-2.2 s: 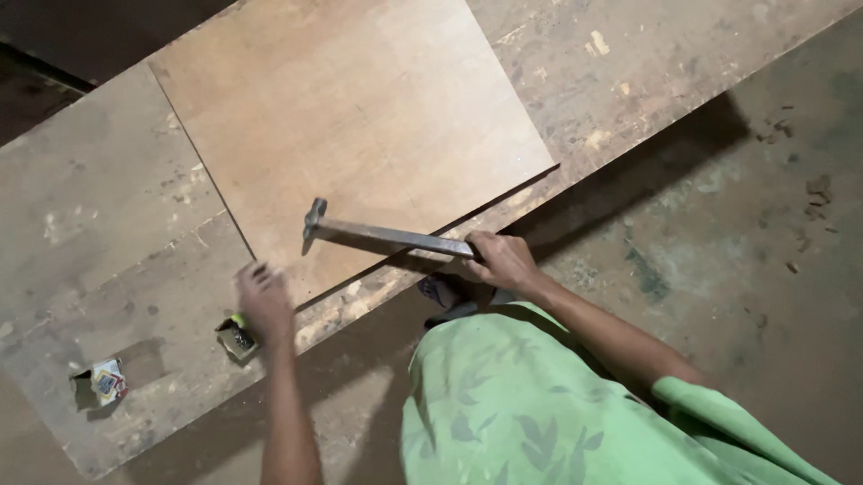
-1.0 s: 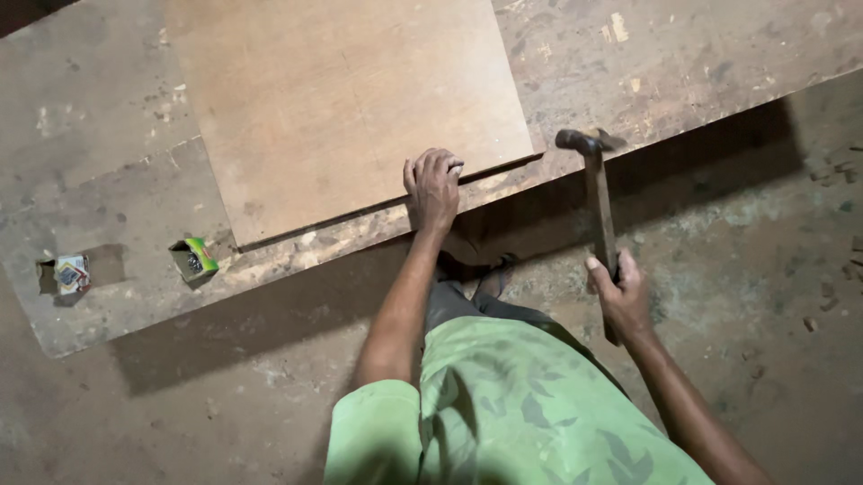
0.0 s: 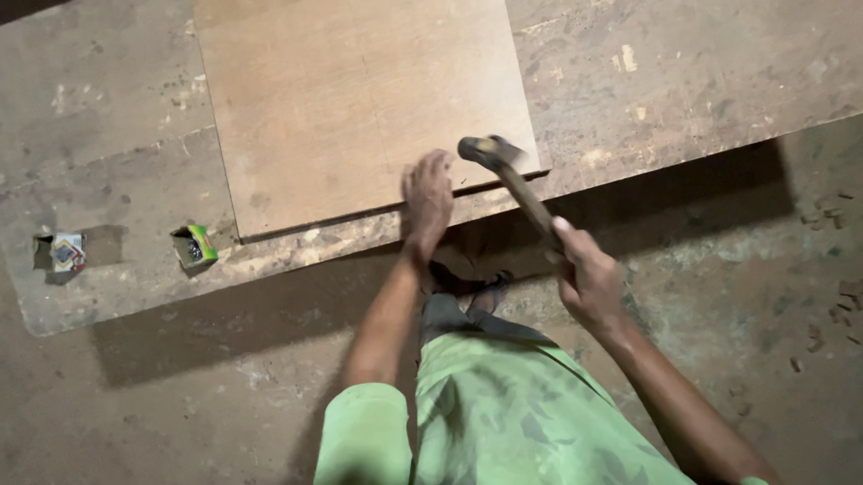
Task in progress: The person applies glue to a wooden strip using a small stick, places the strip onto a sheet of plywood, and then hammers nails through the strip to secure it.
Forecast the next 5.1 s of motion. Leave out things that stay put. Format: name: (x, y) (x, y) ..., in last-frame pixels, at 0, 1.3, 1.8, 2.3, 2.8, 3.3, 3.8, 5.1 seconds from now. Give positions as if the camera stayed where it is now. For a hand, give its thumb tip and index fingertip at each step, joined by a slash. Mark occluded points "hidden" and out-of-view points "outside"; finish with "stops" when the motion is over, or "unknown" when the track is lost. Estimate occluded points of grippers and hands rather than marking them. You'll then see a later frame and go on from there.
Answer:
hammer with wooden handle: (527, 202) (526, 204) (518, 221) (605, 208) (602, 214) (588, 217) (585, 225) (544, 191)
small metal nail: hidden hidden hidden hidden hidden hidden (315, 191) (452, 159)
left hand: (448, 172)/(445, 152) (440, 166)/(430, 140) (440, 174)/(431, 148) (252, 242)/(245, 232) (221, 245)/(213, 241) (213, 242)/(207, 242) (321, 196)/(322, 189) (454, 166)/(455, 161)
right hand: (558, 255)/(562, 220) (551, 262)/(544, 218) (555, 269)/(538, 228) (589, 232)/(614, 195) (586, 233)/(617, 197) (570, 233)/(605, 197) (570, 237)/(605, 201) (558, 243)/(570, 202)

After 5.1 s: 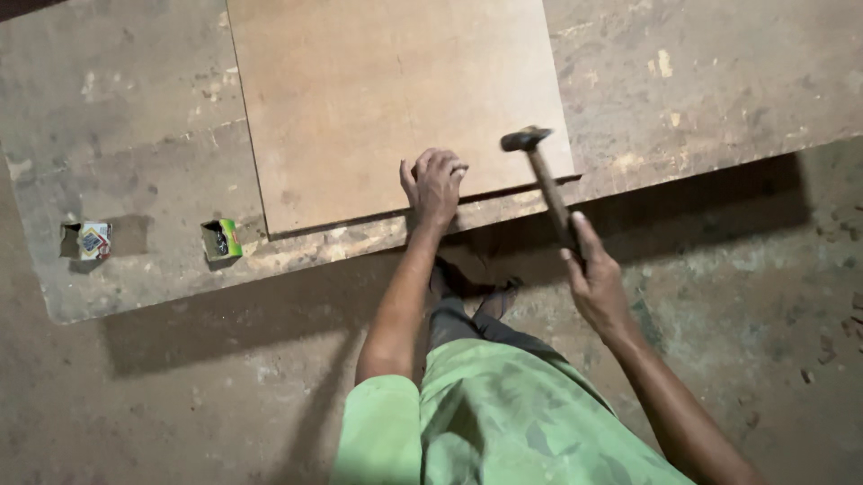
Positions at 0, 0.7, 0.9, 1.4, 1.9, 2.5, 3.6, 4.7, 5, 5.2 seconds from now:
hammer with wooden handle: (553, 202) (528, 200) (520, 200) (530, 188) (593, 181) (521, 199) (505, 214) (507, 218) (541, 238) (543, 246)
small metal nail: hidden hidden hidden hidden hidden hidden hidden hidden (236, 197) (321, 189)
left hand: (463, 173)/(464, 169) (461, 172)/(464, 171) (460, 172)/(464, 171) (445, 168)/(444, 150) (435, 165)/(423, 142) (436, 163)/(425, 142) (232, 242)/(215, 226) (228, 231)/(228, 226) (238, 206)/(237, 196) (324, 192)/(320, 180)
right hand: (566, 255)/(580, 214) (546, 248)/(550, 207) (543, 253)/(544, 212) (561, 251)/(565, 213) (566, 237)/(561, 217) (552, 251)/(544, 223) (532, 270)/(524, 223) (515, 267)/(525, 227) (534, 272)/(554, 236) (537, 273)/(560, 237)

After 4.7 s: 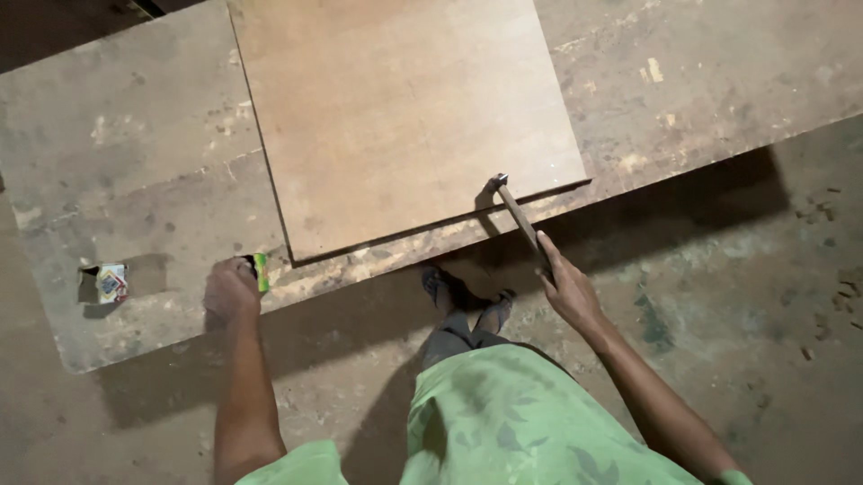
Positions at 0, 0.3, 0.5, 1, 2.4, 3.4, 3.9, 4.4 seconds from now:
hammer with wooden handle: (525, 226) (560, 242) (563, 249) (567, 252) (505, 226) (497, 232) (511, 218) (514, 228)
small metal nail: hidden (254, 232) (339, 216) (444, 195) hidden hidden hidden hidden
left hand: (246, 268)/(245, 262) (257, 241)/(255, 232) (342, 219)/(337, 207) (446, 198)/(446, 195) (420, 196)/(405, 175) (420, 195)/(406, 173) (282, 272)/(234, 261) (230, 279)/(217, 266)
right hand: (538, 273)/(544, 233) (557, 275)/(572, 238) (561, 276)/(578, 239) (564, 287)/(581, 249) (539, 262)/(526, 249) (541, 270)/(517, 237) (535, 263)/(532, 222) (526, 269)/(530, 228)

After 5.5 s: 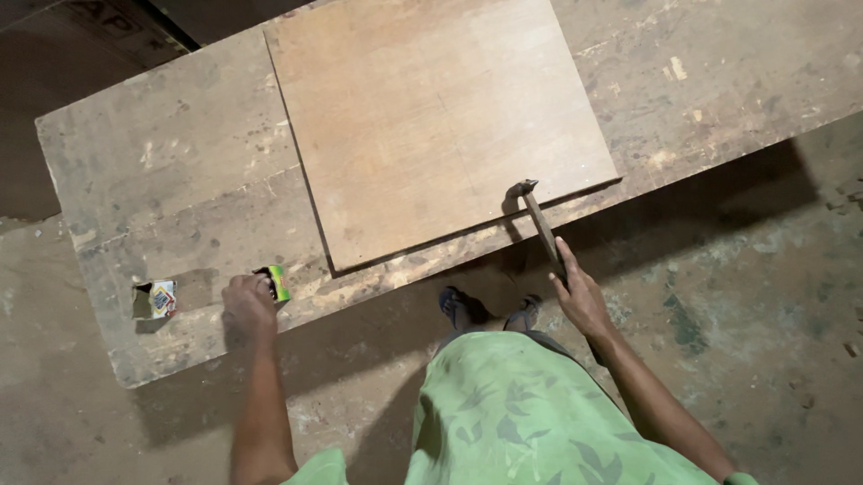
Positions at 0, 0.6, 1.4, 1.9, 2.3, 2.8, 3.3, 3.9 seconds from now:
hammer with wooden handle: (547, 242) (551, 252) (548, 235) (508, 223) (502, 214) (493, 215) (489, 218) (541, 233)
small metal nail: hidden (384, 209) (448, 204) (447, 201) (447, 201) (445, 199) hidden hidden
left hand: (266, 284)/(263, 280) (378, 222)/(381, 205) (450, 207)/(450, 203) (449, 206)/(447, 202) (448, 205)/(447, 200) (442, 205)/(437, 194) (427, 208)/(411, 187) (428, 210)/(414, 188)
right hand: (551, 276)/(561, 236) (551, 274)/(562, 236) (555, 270)/(563, 233) (533, 265)/(530, 228) (533, 259)/(524, 219) (536, 265)/(525, 226) (533, 264)/(523, 229) (538, 256)/(546, 233)

